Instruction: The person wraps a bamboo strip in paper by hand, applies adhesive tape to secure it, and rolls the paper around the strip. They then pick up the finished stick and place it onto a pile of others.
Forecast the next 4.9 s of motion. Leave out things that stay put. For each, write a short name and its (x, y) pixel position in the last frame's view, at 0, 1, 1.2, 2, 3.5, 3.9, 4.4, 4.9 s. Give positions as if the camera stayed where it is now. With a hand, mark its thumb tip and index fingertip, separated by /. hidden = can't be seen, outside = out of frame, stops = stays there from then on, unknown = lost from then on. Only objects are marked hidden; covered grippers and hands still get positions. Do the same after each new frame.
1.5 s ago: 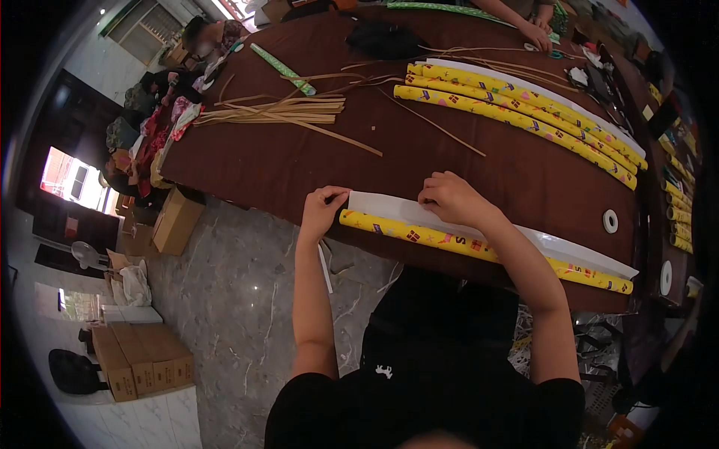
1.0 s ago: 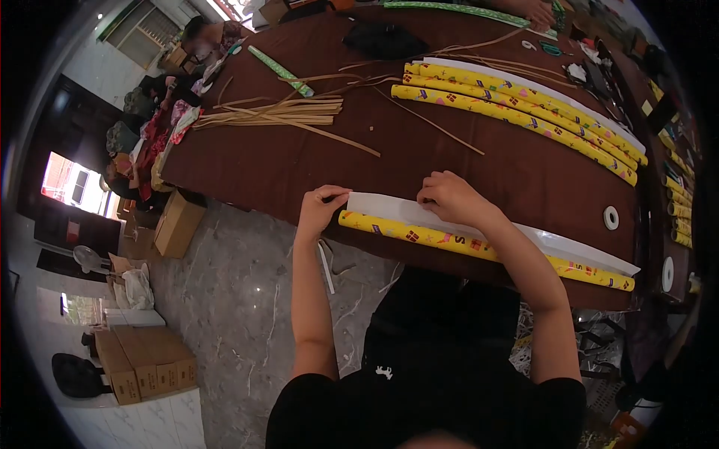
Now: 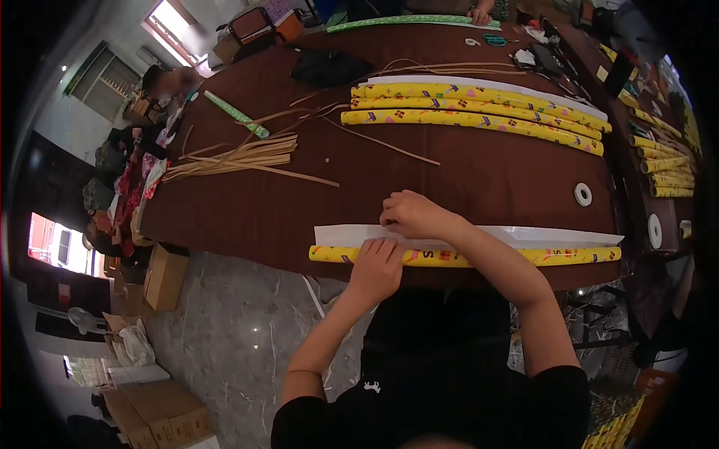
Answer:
yellow patterned paper tube: (452, 254) (444, 258) (448, 256) (444, 256) (433, 258) stops
thin bamboo strip: (343, 128) (309, 131) (323, 127) hidden (431, 274) (422, 263) stops
left hand: (397, 257)/(402, 251) (414, 269)/(413, 243) (415, 269)/(415, 243) (411, 270)/(411, 246) (322, 259)/(306, 222) (326, 269)/(313, 291) (319, 270)/(312, 293) (314, 279)/(306, 292)
right hand: (391, 231)/(388, 227) (413, 180)/(396, 170) (469, 88)/(464, 97) (622, 120)/(592, 117) (351, 228)/(350, 224) (355, 204)/(355, 205) (356, 204)/(356, 205) unknown

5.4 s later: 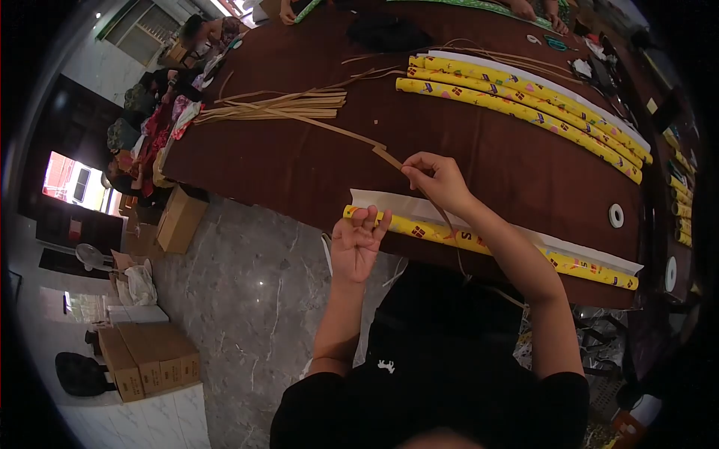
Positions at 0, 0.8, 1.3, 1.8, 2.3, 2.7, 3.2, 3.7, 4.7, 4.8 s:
thin bamboo strip: (457, 247) (465, 258) (456, 250) (455, 249) (453, 248) (453, 248) (452, 249) (451, 248) (449, 240) (448, 235)
left hand: (367, 239)/(347, 245) (366, 205)/(365, 201) (355, 198)/(353, 194) (356, 192)/(352, 189) (355, 190)/(351, 187) (355, 190)/(352, 187) (356, 190)/(353, 188) (352, 189)/(350, 183) (402, 213)/(398, 201) (402, 214)/(398, 202)
right hand: (403, 170)/(403, 171) (397, 211)/(393, 204) (405, 206)/(397, 203) (405, 202)/(402, 202) (402, 203)/(397, 202) (400, 202)/(396, 201) (401, 200)/(398, 199) (402, 201)/(398, 198) (407, 202)/(405, 190) (410, 204)/(410, 191)

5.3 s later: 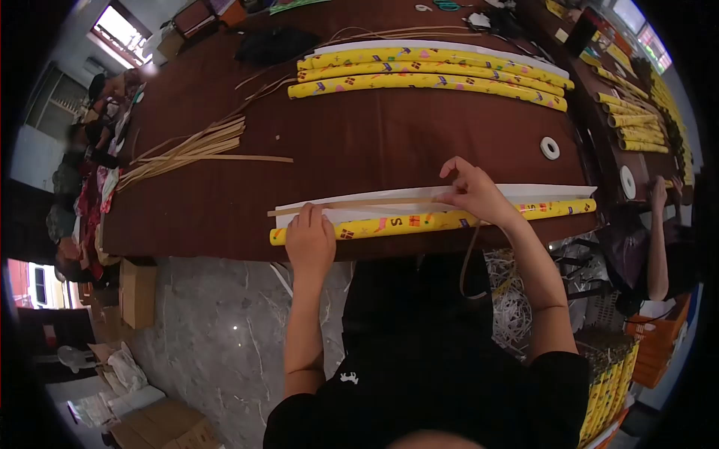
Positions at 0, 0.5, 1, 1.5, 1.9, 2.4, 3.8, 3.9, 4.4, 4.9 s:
yellow patterned paper tube: (415, 219) (427, 219) (427, 219) (437, 219) (449, 217) (467, 216) (466, 214) (464, 214) (474, 215) (452, 216)
thin bamboo strip: (413, 200) (427, 194) (426, 194) (432, 194) (451, 192) (482, 191) (483, 190) (480, 190) (480, 190) (453, 192)
left hand: (323, 219)/(320, 209) (323, 218)/(321, 208) (339, 221)/(331, 206) (432, 219)/(422, 202) (444, 219)/(435, 198) stops
right hand: (439, 200)/(444, 181) (443, 193)/(449, 175) (442, 193)/(448, 175) (441, 193)/(449, 175) (458, 193)/(468, 178) (590, 199)/(590, 202) (578, 189)/(588, 179) (574, 187)/(586, 178) (610, 190)/(615, 183) (495, 204)/(499, 200)

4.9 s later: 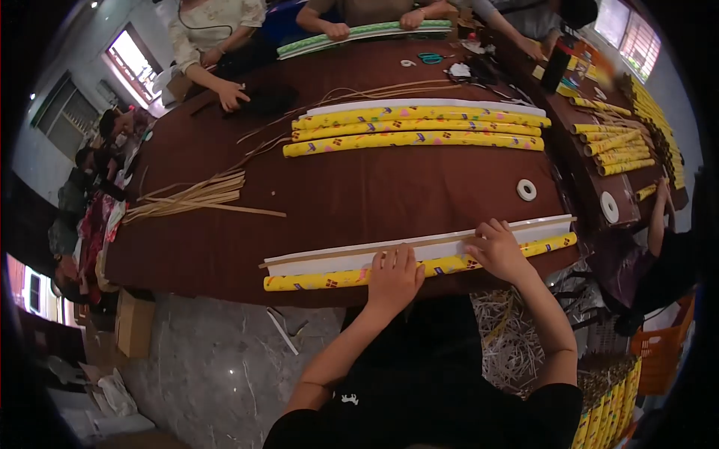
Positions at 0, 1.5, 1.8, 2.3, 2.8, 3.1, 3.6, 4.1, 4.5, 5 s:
yellow patterned paper tube: (433, 264) (399, 275) (397, 274) (384, 269) (390, 267) (410, 266) (454, 265) (459, 264) stops
left hand: (419, 266)/(412, 249) (421, 284)/(423, 267) (413, 287)/(424, 256) (383, 286)/(396, 256) (382, 281)/(396, 251) (381, 280)/(402, 253) (375, 280)/(401, 259) (374, 282)/(402, 258) (374, 280)/(402, 252) (372, 280)/(402, 250)
right hand: (468, 250)/(471, 246) (463, 264)/(448, 260) (456, 268)/(443, 263) (439, 267)/(420, 257) (440, 268)/(419, 254) (439, 274)/(421, 254) (511, 257)/(518, 247) (566, 246)/(560, 253) (564, 241)/(562, 247) (560, 243)/(559, 252)

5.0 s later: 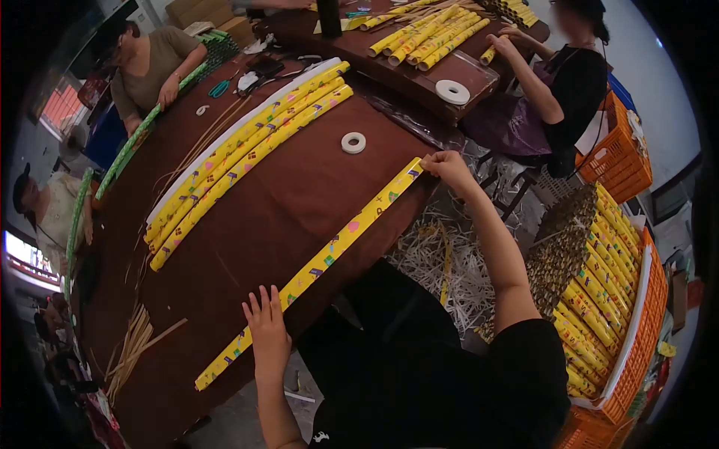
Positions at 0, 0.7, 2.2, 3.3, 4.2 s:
yellow patterned paper tube: (324, 258) (307, 276) (307, 280) (304, 280) (298, 282)
left hand: (273, 326)/(272, 288) (274, 319)/(270, 288) (279, 322)/(274, 292) (277, 322)/(272, 290) (289, 308)/(265, 285)
right hand: (421, 163)/(427, 171) (420, 160)/(430, 170) (328, 301)/(316, 293) (358, 271)/(338, 264) (333, 285)/(302, 281)

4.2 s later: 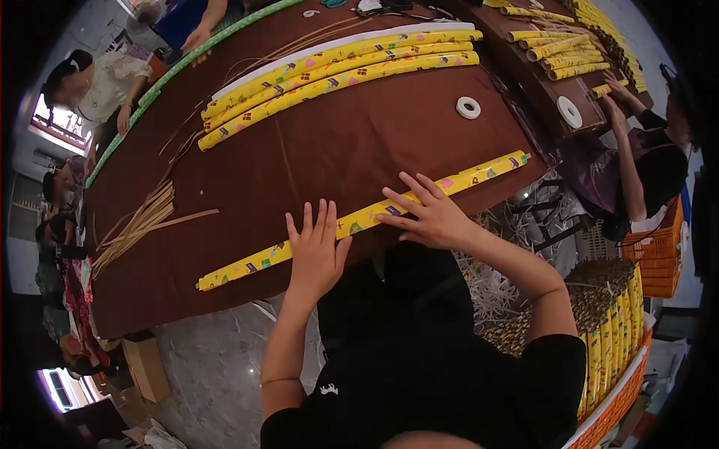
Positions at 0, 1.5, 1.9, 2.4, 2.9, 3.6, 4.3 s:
left hand: (348, 238)/(332, 205) (344, 225)/(326, 197) stops
right hand: (402, 234)/(378, 217) (374, 263)/(354, 223) (376, 262)/(359, 221) (386, 252)/(377, 211) (382, 255)/(373, 210) (371, 256)/(364, 214) (376, 254)/(369, 214)

